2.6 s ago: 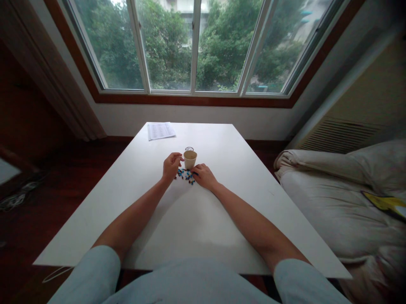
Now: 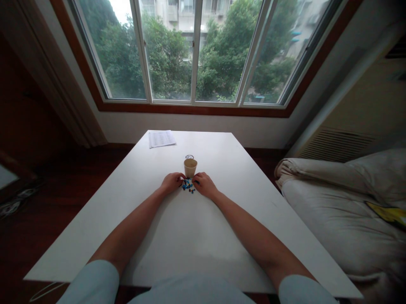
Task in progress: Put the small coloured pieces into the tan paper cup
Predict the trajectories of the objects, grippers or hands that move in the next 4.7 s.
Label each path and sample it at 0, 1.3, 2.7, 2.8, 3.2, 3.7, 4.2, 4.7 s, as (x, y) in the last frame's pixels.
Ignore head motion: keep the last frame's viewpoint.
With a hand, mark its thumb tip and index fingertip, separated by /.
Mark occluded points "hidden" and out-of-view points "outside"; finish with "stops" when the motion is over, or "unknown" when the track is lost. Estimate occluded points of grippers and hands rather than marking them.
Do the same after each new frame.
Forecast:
small coloured piece: hidden hidden (194, 178) (195, 177) (195, 176) (196, 172) (191, 165) hidden
left hand: (182, 181)/(185, 179) (182, 182)/(186, 180) (181, 181)/(184, 180) (181, 181)/(184, 180) (182, 181)/(184, 180) (182, 179)/(184, 179) (182, 178)/(184, 177) (184, 167)/(184, 166)
right hand: (195, 183)/(193, 182) (195, 186)/(192, 185) (197, 180)/(195, 180) (198, 179)/(195, 179) (199, 177)/(195, 178) (201, 176)/(195, 173) (192, 176)/(191, 164) (205, 171)/(203, 167)

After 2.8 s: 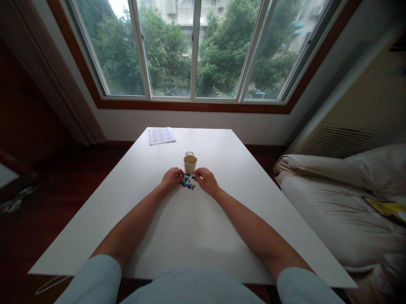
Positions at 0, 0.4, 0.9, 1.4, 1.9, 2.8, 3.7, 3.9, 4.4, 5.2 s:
small coloured piece: (195, 174) (195, 172) (196, 169) (190, 161) hidden hidden hidden hidden hidden hidden
left hand: (181, 178)/(184, 177) (182, 177)/(184, 177) (182, 175)/(184, 175) (182, 174)/(184, 174) (184, 163)/(184, 163) (179, 175)/(179, 174) (177, 175)/(179, 175) (179, 175)/(180, 175) (180, 175)/(181, 176) (174, 172)/(176, 172)
right hand: (198, 176)/(195, 176) (199, 173)/(195, 174) (201, 172)/(195, 170) (192, 173)/(191, 160) (205, 168)/(203, 163) (202, 175)/(198, 174) stops

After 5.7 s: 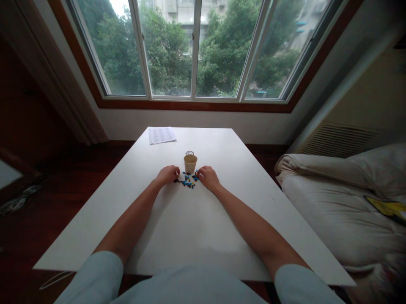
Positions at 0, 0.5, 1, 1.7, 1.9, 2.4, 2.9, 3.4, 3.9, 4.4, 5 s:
small coloured piece: hidden hidden (185, 174) (181, 172) (180, 172) (187, 157) hidden hidden hidden hidden hidden
small coloured piece: hidden hidden hidden hidden hidden (197, 174) (199, 172) (199, 161) hidden hidden hidden
left hand: (177, 176)/(179, 175) (182, 176)/(186, 174) (183, 176)/(188, 175) (179, 175)/(180, 175) (180, 173)/(181, 174) (186, 159)/(187, 159) (180, 161)/(182, 160) (182, 173)/(183, 174) (184, 176)/(185, 175) (182, 171)/(183, 172) (182, 155)/(182, 155)
right hand: (199, 175)/(199, 174) (199, 175)/(198, 174) (199, 175)/(198, 174) (199, 175)/(198, 174) (199, 175)/(198, 175) (199, 175)/(198, 175) (200, 173)/(199, 173) (200, 162)/(199, 162) (200, 159)/(199, 160) (203, 166)/(201, 167) (201, 168)/(199, 169)

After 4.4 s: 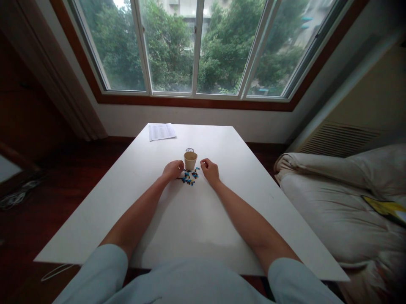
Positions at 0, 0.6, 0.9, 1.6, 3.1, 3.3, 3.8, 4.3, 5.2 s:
small coloured piece: hidden hidden hidden hidden hidden hidden (190, 173) (191, 169) (189, 157)
left hand: (182, 168)/(183, 169) (183, 152)/(183, 152) (185, 153)/(184, 154) (184, 156)/(186, 156) (188, 176)/(190, 175) (188, 176)/(190, 176) (190, 176)/(190, 176) (190, 174)/(189, 175) (188, 159)/(189, 158)

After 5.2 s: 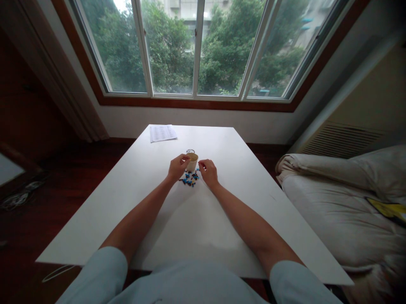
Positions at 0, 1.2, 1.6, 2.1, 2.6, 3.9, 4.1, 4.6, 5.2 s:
small coloured piece: hidden hidden hidden hidden hidden (191, 175) (191, 175) (193, 166) (187, 159)
left hand: (189, 161)/(190, 159) (183, 161)/(186, 159) (186, 165)/(188, 164) (193, 180)/(193, 179) (191, 179)/(192, 178) (189, 179)/(190, 179) (190, 178)/(190, 178) (192, 168)/(193, 168) (188, 160)/(187, 161)
right hand: (202, 164)/(199, 164) (201, 165)/(198, 159) (201, 172)/(198, 173) (202, 174)/(198, 174) stops

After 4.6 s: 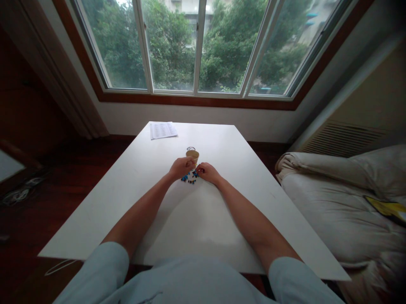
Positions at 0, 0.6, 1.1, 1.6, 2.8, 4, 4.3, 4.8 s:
small coloured piece: (193, 163) (188, 156) hidden hidden hidden hidden hidden hidden
small coloured piece: (197, 170) (197, 170) (199, 160) (198, 155) hidden hidden hidden hidden
left hand: (193, 166)/(193, 165) (188, 157)/(188, 158) (179, 160)/(181, 159) (179, 161)/(181, 161) (191, 181)/(195, 179) (190, 178)/(192, 179) stops
right hand: (200, 173)/(197, 173) (199, 172)/(197, 171) (201, 161)/(201, 161) (199, 157)/(199, 157) (201, 176)/(198, 176) stops

